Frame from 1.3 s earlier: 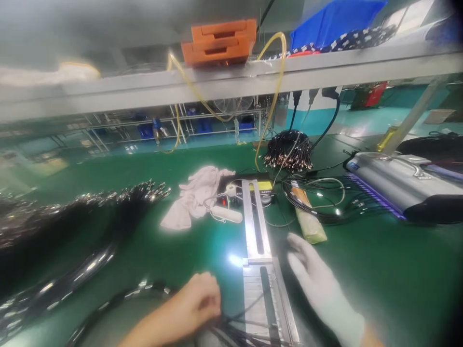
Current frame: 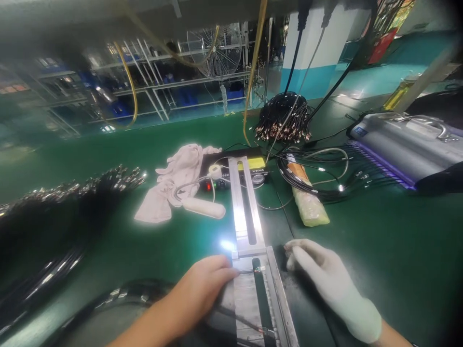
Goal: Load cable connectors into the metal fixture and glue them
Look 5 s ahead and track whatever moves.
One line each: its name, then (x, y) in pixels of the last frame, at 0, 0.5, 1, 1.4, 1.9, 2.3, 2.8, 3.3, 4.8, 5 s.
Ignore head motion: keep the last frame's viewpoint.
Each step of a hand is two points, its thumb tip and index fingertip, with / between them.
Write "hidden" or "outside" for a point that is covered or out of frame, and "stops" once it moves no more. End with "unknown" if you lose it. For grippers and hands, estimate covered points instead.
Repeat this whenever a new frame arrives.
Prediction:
bundle of black cables with metal connectors: (127, 292) (133, 288) (139, 285) (136, 286) (138, 286) (134, 288) (129, 292) (136, 289) (116, 300) (121, 296)
left hand: (225, 274)/(241, 276) (223, 272)/(241, 274) (224, 272)/(241, 273) (225, 271)/(240, 274) (227, 272)/(242, 275) (215, 282)/(238, 272) (221, 294)/(236, 293) (225, 280)/(240, 276) (222, 301)/(231, 297) (228, 305)/(237, 311)
right hand: (292, 247)/(288, 258) (288, 249)/(290, 271) (288, 249)/(290, 272) (287, 250)/(291, 272) (287, 250)/(292, 273) (287, 250)/(292, 274) (287, 252)/(292, 274) (287, 253)/(289, 273) (296, 284)/(302, 313) (296, 285)/(301, 311)

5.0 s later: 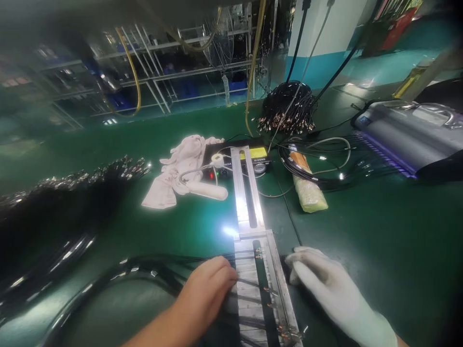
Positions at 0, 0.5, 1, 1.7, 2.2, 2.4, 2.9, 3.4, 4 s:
bundle of black cables with metal connectors: (133, 267) (135, 265) (140, 262) (133, 268) (142, 262) (143, 260) (131, 271) (129, 272) (136, 264)
left hand: (229, 277)/(237, 283) (222, 266)/(239, 264) (226, 269)/(241, 268) (224, 285)/(240, 283) (222, 279)/(237, 270) (225, 280)/(239, 273) (233, 305)/(244, 295) (239, 312)/(243, 320) (226, 291)/(242, 281)
right hand: (291, 260)/(295, 283) (292, 262)/(292, 282) (292, 261)/(287, 275) (293, 261)/(288, 276) (292, 262)/(284, 271) stops

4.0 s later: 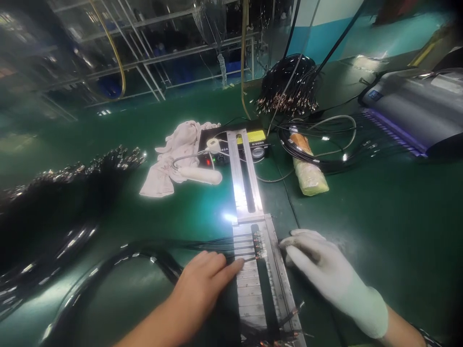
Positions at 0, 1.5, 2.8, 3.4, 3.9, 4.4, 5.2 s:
left hand: (224, 273)/(240, 263) (229, 308)/(244, 311) (218, 293)/(240, 282) (241, 295)/(250, 283) (237, 297)/(254, 280) (244, 284)/(264, 272) (208, 304)/(237, 289)
right hand: (288, 246)/(282, 255) (290, 248)/(283, 255) (291, 249)/(285, 259) (289, 255)/(283, 261) stops

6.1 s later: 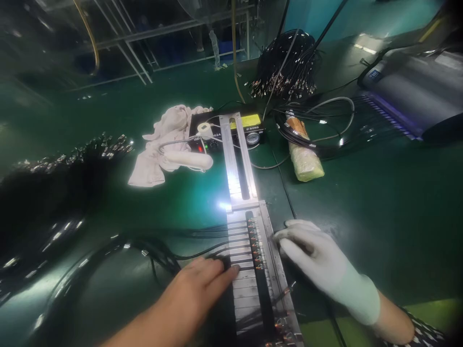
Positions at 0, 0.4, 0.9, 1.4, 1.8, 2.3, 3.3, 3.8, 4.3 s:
bundle of black cables with metal connectors: (124, 243) (116, 249) (109, 255) (116, 247) (120, 245) (121, 244) (99, 256) (96, 259) (89, 256)
left hand: (211, 282)/(237, 269) (202, 290)/(234, 273) (214, 311)/(227, 311) (226, 299)/(243, 293) (218, 297)/(239, 278) (217, 292)/(239, 276) (247, 250)/(242, 215) (248, 265)/(243, 226) (202, 320)/(202, 314)
right hand: (283, 240)/(275, 246) (283, 241)/(277, 248) outside (298, 253)/(296, 266) (296, 252)/(295, 265) (295, 252)/(293, 266) (269, 236)/(261, 226) (267, 227)/(260, 219) (272, 232)/(263, 224)

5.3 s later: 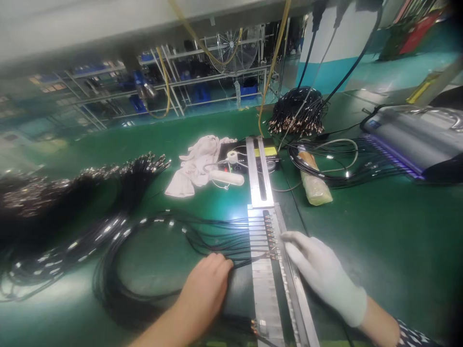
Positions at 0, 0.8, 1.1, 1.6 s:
bundle of black cables with metal connectors: (146, 221) (160, 215) (160, 215) (152, 220)
left hand: (225, 273)/(233, 271) (239, 273)/(254, 253) (239, 269)/(256, 253) (239, 279)/(249, 280)
right hand: (289, 243)/(281, 243) (301, 302)/(299, 318) (304, 250)/(306, 271) (303, 245)/(304, 271)

